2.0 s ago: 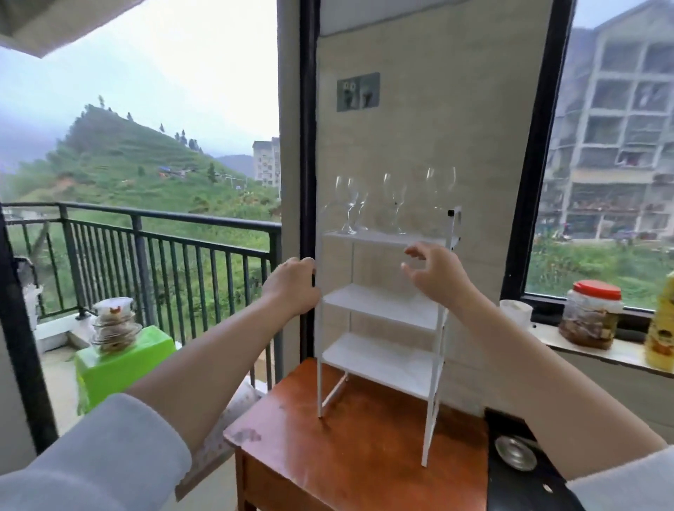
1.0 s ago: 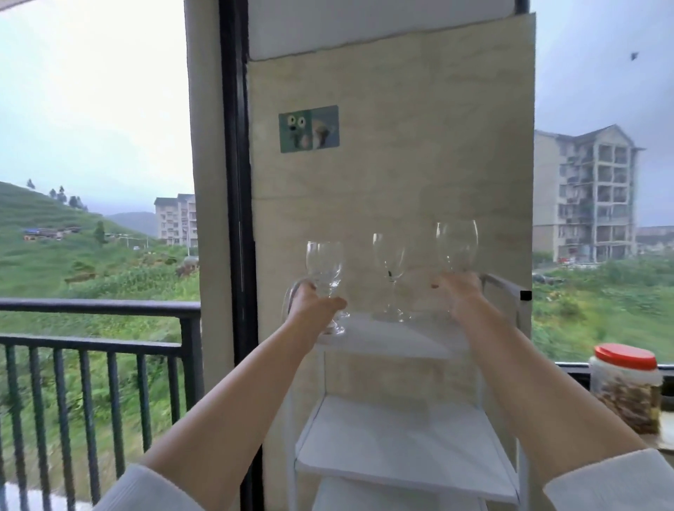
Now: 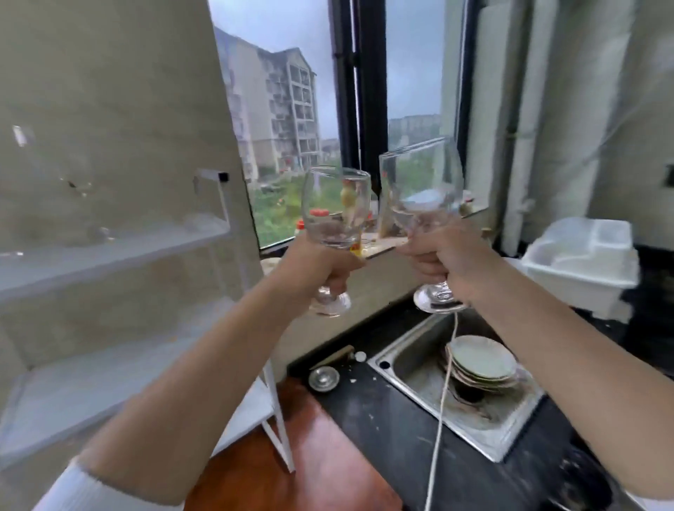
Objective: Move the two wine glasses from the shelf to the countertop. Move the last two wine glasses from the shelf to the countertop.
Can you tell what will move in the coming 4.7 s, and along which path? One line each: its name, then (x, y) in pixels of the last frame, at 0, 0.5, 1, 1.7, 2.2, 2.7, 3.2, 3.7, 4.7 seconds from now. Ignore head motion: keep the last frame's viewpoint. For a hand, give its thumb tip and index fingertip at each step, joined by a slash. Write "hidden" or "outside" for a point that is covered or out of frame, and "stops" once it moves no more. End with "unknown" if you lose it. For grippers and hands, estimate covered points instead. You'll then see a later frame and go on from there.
medium clear wine glass: (335, 232) outside outside outside outside outside outside outside hidden
large clear wine glass: (427, 216) outside hidden hidden hidden outside outside outside hidden
left hand: (359, 266)/(343, 250) outside outside outside outside outside outside outside outside
right hand: (391, 248)/(419, 234) outside unknown

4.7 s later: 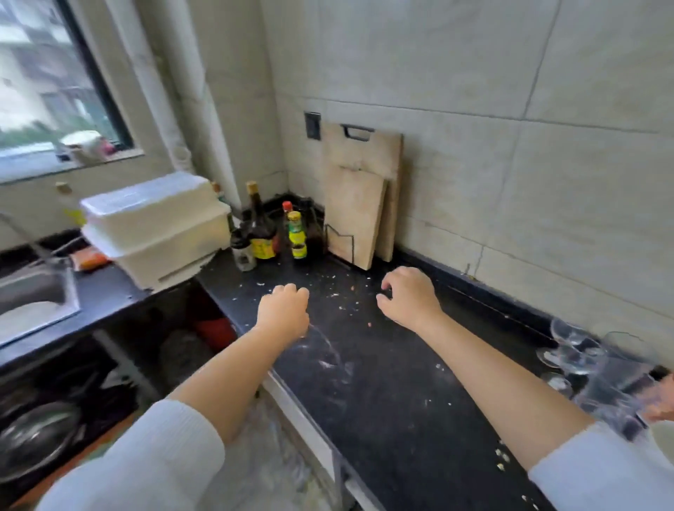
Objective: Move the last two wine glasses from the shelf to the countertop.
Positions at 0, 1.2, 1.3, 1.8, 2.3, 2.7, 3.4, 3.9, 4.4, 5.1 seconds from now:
left hand: (305, 309)/(299, 296) outside outside unknown
right hand: (378, 291)/(383, 284) outside outside outside unknown

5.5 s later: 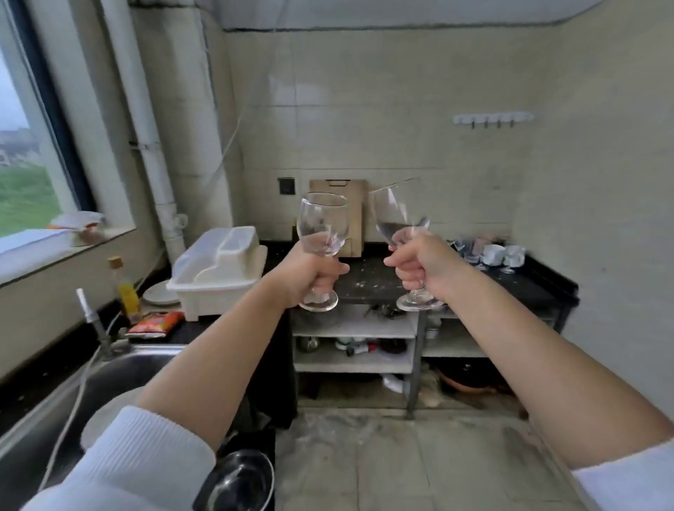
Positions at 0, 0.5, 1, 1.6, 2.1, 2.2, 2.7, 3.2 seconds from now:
small clear wine glass: (321, 244) (428, 236) (449, 219) (449, 220) (440, 234) (441, 236) (439, 239) (437, 240)
tall clear wine glass: (405, 237) (506, 238) (511, 220) (498, 220) (469, 241) (468, 244) (464, 247) (464, 249)
left hand: (338, 275)/(320, 260) (437, 253)/(428, 243) (461, 214)/(459, 210) (458, 215)/(445, 212) (444, 235)/(437, 229) (444, 238)/(437, 231) (440, 242)/(434, 236) (439, 242)/(432, 237)
right hand: (388, 266)/(398, 246) (485, 247)/(496, 238) (506, 208)/(506, 214) (489, 221)/(499, 211) (465, 242)/(468, 234) (464, 246)/(466, 237) (461, 249)/(461, 240) (461, 250)/(461, 241)

